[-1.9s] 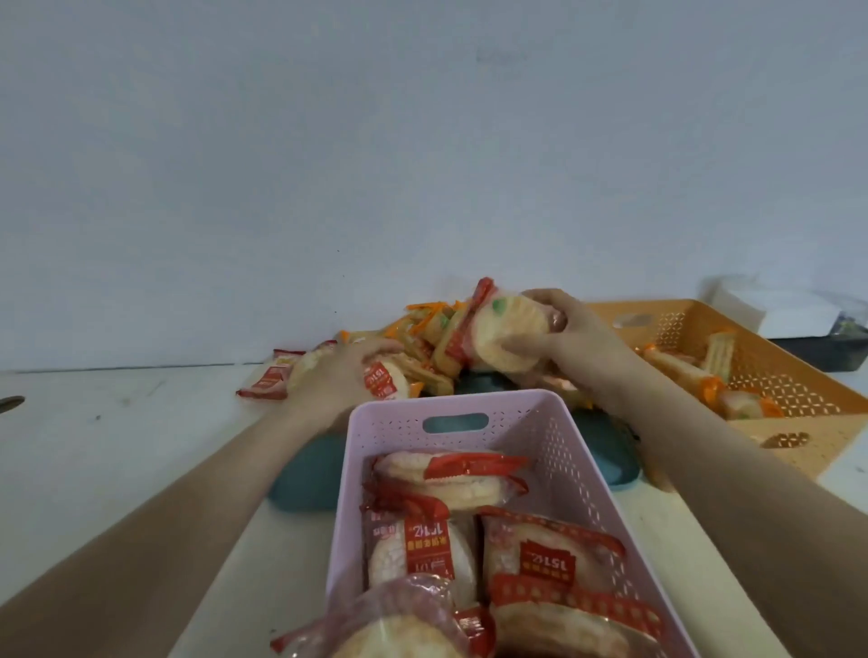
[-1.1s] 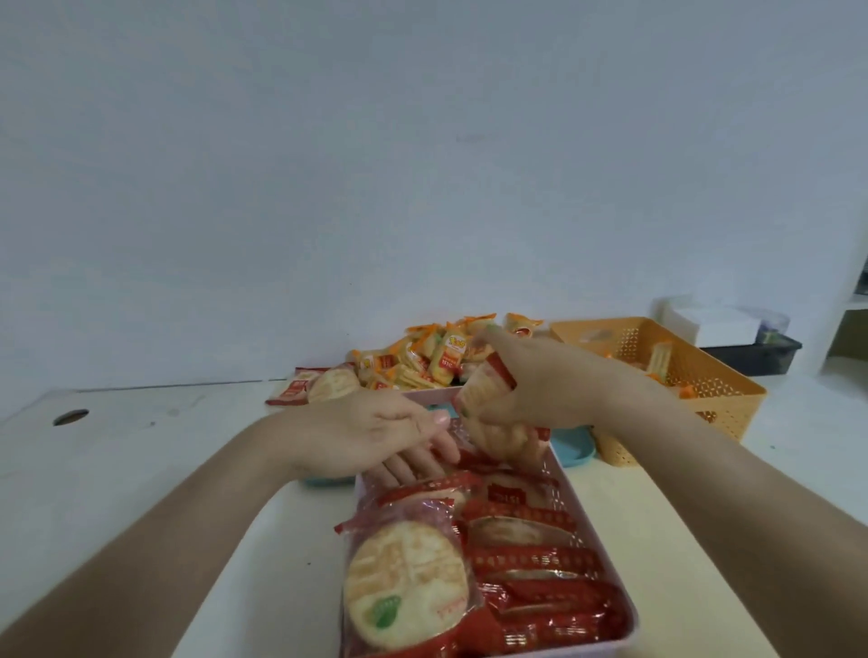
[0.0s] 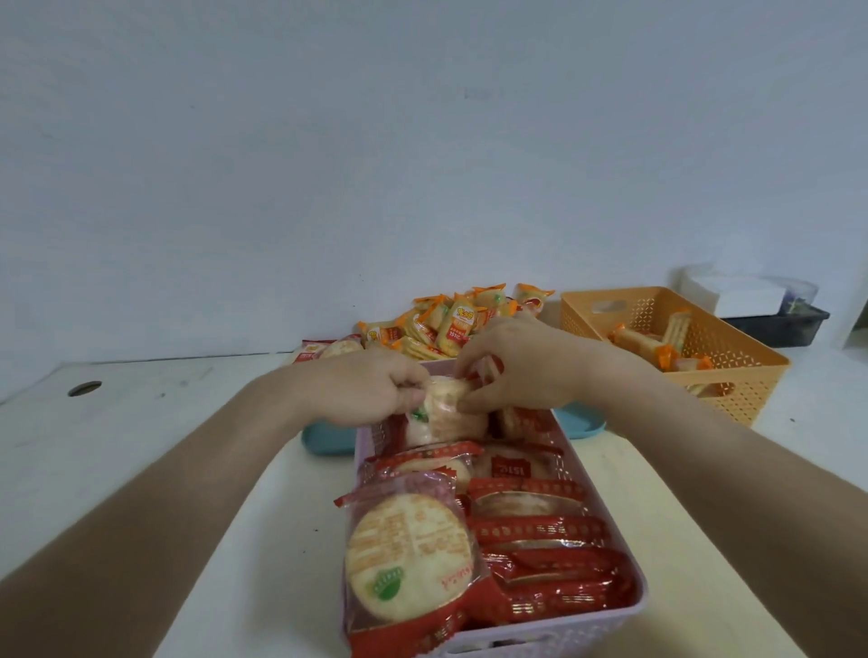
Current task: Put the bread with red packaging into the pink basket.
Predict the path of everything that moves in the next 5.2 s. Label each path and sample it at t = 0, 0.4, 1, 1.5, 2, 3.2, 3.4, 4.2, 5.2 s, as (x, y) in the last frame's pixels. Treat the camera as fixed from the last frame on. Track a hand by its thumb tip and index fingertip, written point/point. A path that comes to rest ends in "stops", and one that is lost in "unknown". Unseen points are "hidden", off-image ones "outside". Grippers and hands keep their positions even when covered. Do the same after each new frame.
round bread in red wrapper: (522, 425) (522, 425) (522, 425) (470, 355) hidden hidden hidden hidden hidden
round bread in red wrapper: (442, 412) (446, 415) (477, 415) (477, 408) (423, 424) (425, 429) (409, 423) hidden hidden
round bread in red wrapper: (410, 559) (410, 559) (410, 559) (410, 559) (410, 559) (410, 559) (427, 559) (413, 584) (413, 584)
left hand: (422, 395)/(407, 412) (415, 396)/(398, 420) (414, 449)/(397, 437) (420, 394)/(441, 363) (446, 376)/(449, 393) (425, 392)/(433, 396) (458, 588)/(454, 476) (429, 397)/(439, 387) (472, 423)/(451, 432)
right hand: (449, 404)/(446, 372) (450, 412)/(457, 408) (488, 402)/(501, 391) (509, 402)/(513, 392) (454, 439)/(441, 421) (443, 392)/(410, 387) (418, 394)/(408, 397) (467, 387)/(454, 368) (506, 399)/(518, 401)

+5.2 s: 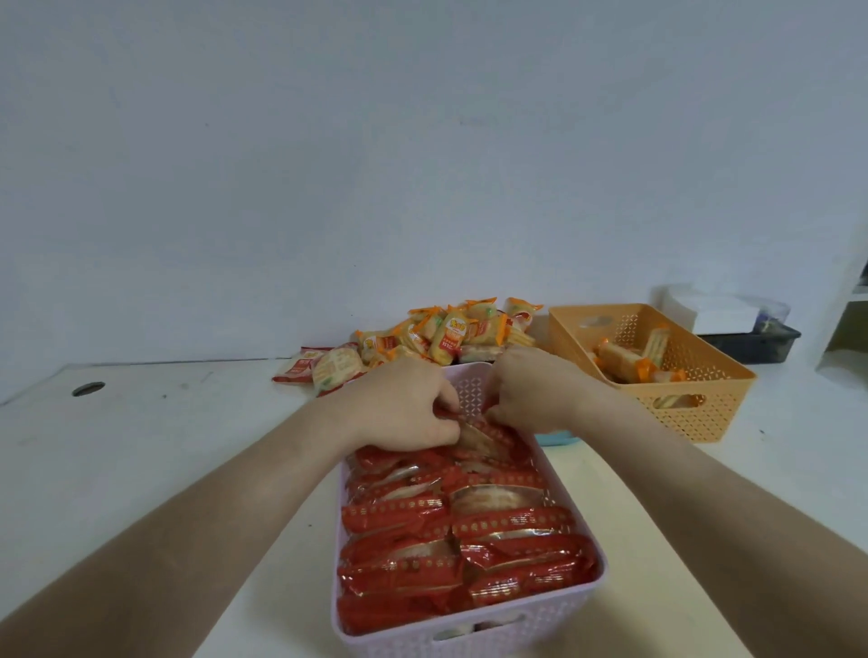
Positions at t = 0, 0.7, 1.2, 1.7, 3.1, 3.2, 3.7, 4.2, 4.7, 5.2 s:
round bread in red wrapper: (336, 369) (336, 369) (336, 369) (336, 369) (325, 376) (308, 379) (291, 358) (408, 318) (445, 403) (448, 413)
left hand: (458, 425)/(439, 434) (479, 452)/(468, 436) (430, 455)/(433, 423) (438, 437)/(442, 397) (339, 370)/(301, 365) (321, 373)/(299, 378) (303, 370)/(295, 340) (376, 318)/(347, 282) (418, 423)/(405, 422) (428, 474)/(409, 404)
right hand: (491, 404)/(502, 406) (460, 417)/(437, 398) (443, 448)/(428, 425) (426, 440)/(429, 399) (344, 382)/(348, 367) (342, 385)/(348, 378) (310, 366)/(312, 316) (392, 307)/(398, 293) (433, 417)/(422, 390) (432, 452)/(430, 407)

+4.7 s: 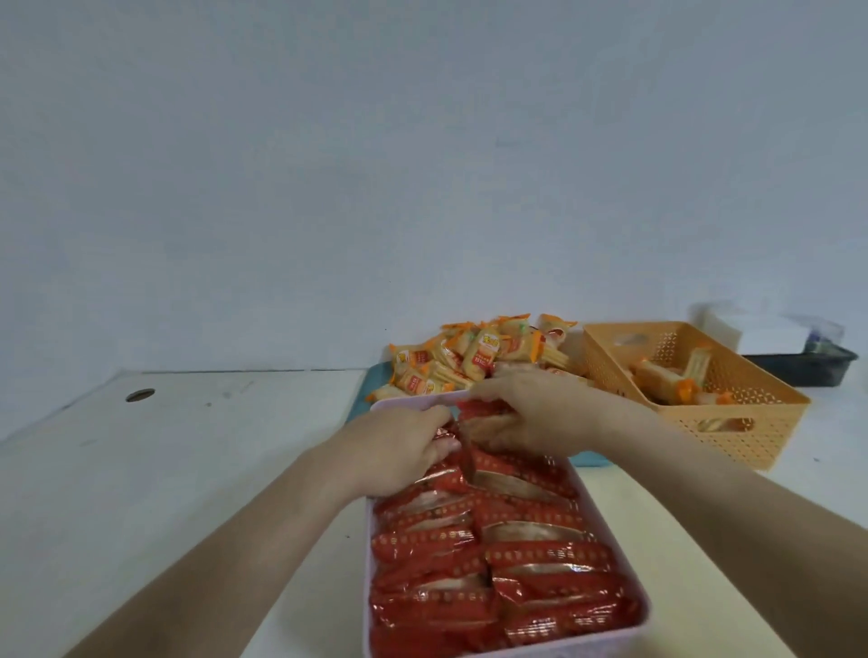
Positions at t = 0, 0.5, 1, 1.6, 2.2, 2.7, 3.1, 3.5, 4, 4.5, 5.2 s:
pink perforated basket: (499, 543) (499, 543) (487, 528) (279, 441) (388, 508) (397, 487) stops
round bread in red wrapper: hidden hidden hidden hidden (508, 370) (523, 373) (518, 365) (465, 277) (359, 364) (361, 388) (371, 398)
round bread in red wrapper: hidden hidden hidden hidden hidden (548, 397) (530, 394) (527, 360) (421, 353) (417, 381) (423, 396)
long bread in orange wrapper: (566, 386) (566, 386) (566, 386) (566, 386) (550, 382) (516, 427) stops
left hand: (456, 440)/(442, 438) (468, 492)/(447, 420) (404, 480)/(410, 421) (213, 396)/(228, 352) (339, 392)/(343, 355) (528, 376)/(530, 355) (524, 363)/(519, 336) (447, 261)/(449, 269) (358, 335)/(366, 332) (366, 380)/(371, 380) (378, 370)/(382, 390)
right hand: (472, 435)/(460, 407) (474, 470)/(467, 424) (535, 456)/(521, 419) (362, 419)/(351, 348) (535, 395)/(533, 365) (546, 384)/(541, 371) (516, 400)/(538, 360) (543, 321)/(550, 347) (401, 307)/(435, 311) (403, 379)/(420, 386) (398, 401)/(399, 400)

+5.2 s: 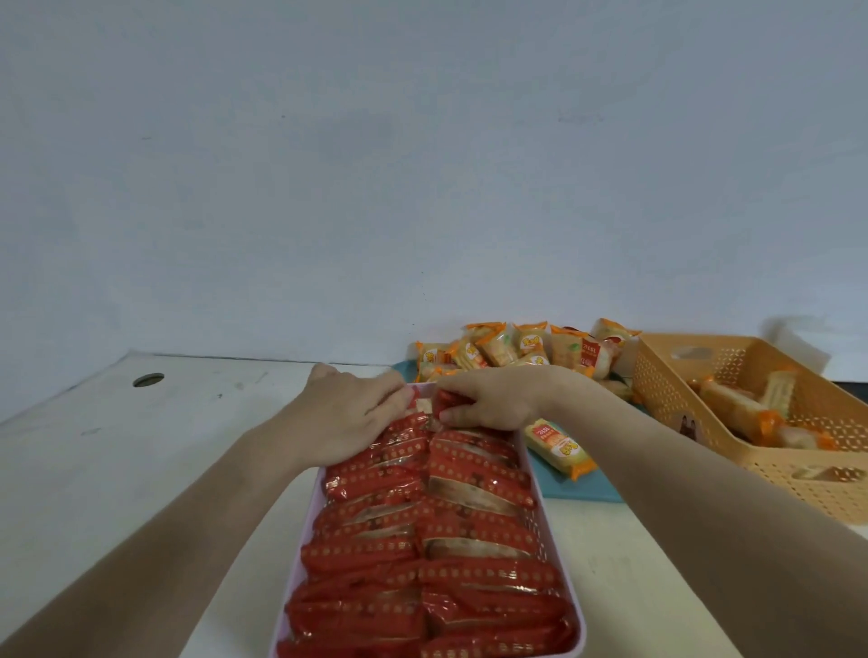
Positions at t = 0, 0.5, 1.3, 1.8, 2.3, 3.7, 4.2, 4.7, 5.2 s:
pink perforated basket: (427, 536) (427, 536) (427, 536) (427, 536) (427, 536) (427, 536) (456, 531) (269, 450) (273, 440)
round bread in red wrapper: (404, 414) (400, 426) (395, 440) (395, 440) hidden hidden hidden hidden hidden
round bread in red wrapper: (461, 411) (492, 420) (492, 420) (492, 420) hidden hidden hidden hidden hidden
round bread in red wrapper: (580, 353) (580, 353) (556, 371) (533, 371) (506, 363) (477, 422) hidden hidden hidden
left hand: (414, 381)/(415, 402) (464, 406)/(441, 432) (458, 386)/(466, 360) (427, 377)/(449, 360) (474, 412)/(489, 403) (415, 459)/(409, 400) (375, 583)/(389, 517) (136, 473)/(168, 426) (316, 509)/(308, 462)
right hand: (435, 418)/(434, 414) (485, 360)/(481, 365) (546, 361)/(535, 363) (516, 378)/(522, 359) (508, 356)/(499, 345) (448, 513)/(462, 425) (543, 516)/(519, 536) (329, 465)/(313, 474) (311, 449)/(311, 426)

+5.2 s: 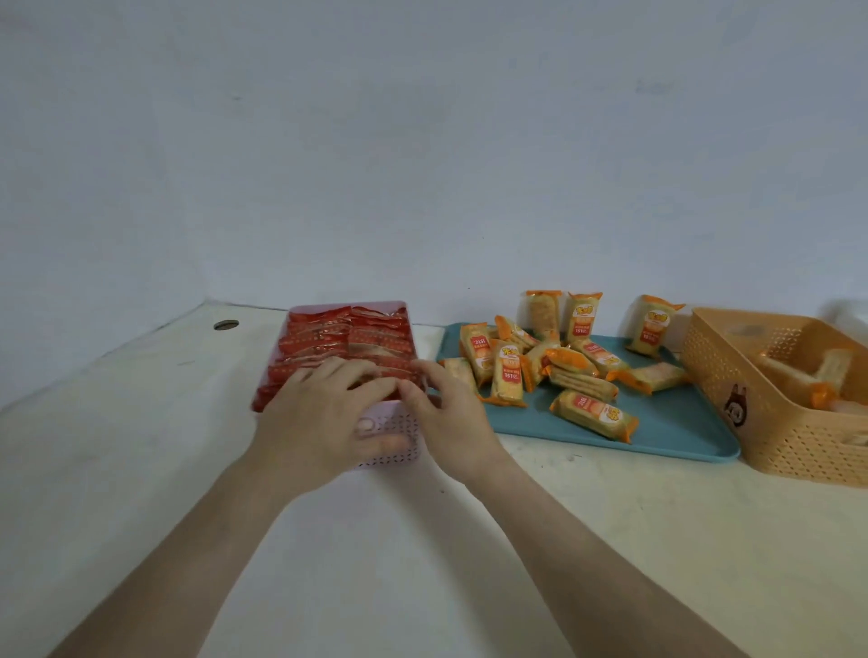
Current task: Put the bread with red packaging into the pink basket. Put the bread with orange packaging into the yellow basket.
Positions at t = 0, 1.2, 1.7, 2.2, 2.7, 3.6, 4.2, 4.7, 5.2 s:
pink perforated basket: (342, 383) (323, 348) stops
yellow perforated basket: (787, 393) (787, 393) (787, 393) (787, 393) (810, 336) (579, 457) (630, 443) stops
bunch of orange-wrapped breads: (549, 366) (588, 347) (771, 247) outside (669, 425) (669, 425) (669, 425) hidden hidden
long bread in orange wrapper: hidden hidden hidden hidden (813, 381) (813, 381) (557, 447) (548, 424) (556, 453)
long bread in orange wrapper: hidden hidden hidden hidden hidden (603, 496) (603, 496) (594, 493) (602, 474)
left hand: (406, 428)/(392, 392) (567, 360)/(565, 327) (688, 281)/(714, 223) (783, 339)/(746, 314) (751, 324)/(754, 273) (498, 436)/(524, 391) (631, 435)/(600, 434) (598, 436)/(611, 402) (591, 480)/(595, 443)
right hand: (401, 379)/(397, 362) (590, 349)/(581, 339) (710, 258)/(720, 235) outside outside (652, 445)/(646, 417) (700, 382)/(683, 373) (618, 510)/(579, 507) (611, 438)/(607, 445)

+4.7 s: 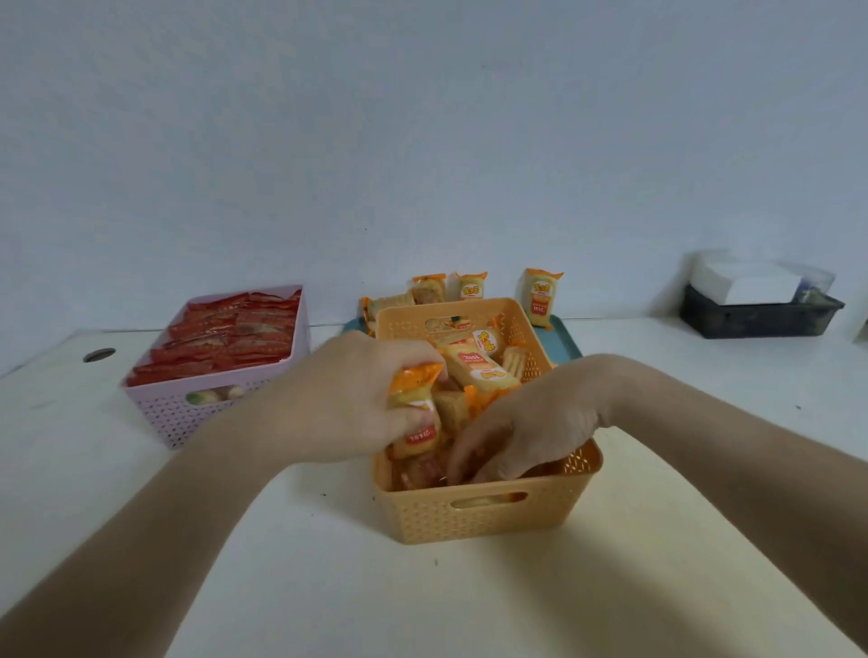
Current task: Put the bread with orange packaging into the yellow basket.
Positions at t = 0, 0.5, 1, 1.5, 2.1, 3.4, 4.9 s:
long bread in orange wrapper: (415, 410) (431, 436) (424, 436) (460, 432) (469, 453) (478, 464) (478, 464)
long bread in orange wrapper: (481, 468) (492, 448) (482, 446) (515, 425) (532, 440) (543, 452) (543, 452)
long bread in orange wrapper: hidden hidden hidden hidden (470, 375) (444, 369) (425, 405)
long bread in orange wrapper: hidden hidden hidden hidden hidden (501, 417) (463, 423)
left hand: (440, 415)/(452, 379) (450, 459)/(455, 422) (455, 443)/(462, 403) (493, 459)/(453, 432) (501, 446)/(473, 483) (447, 423)/(435, 409) (460, 383)/(404, 415)
right hand: (466, 485)/(440, 488) (472, 414)/(475, 420) (490, 459)/(428, 394) (507, 403)/(506, 391) (514, 450)/(502, 425) (488, 407)/(474, 398) (453, 399)/(444, 393)

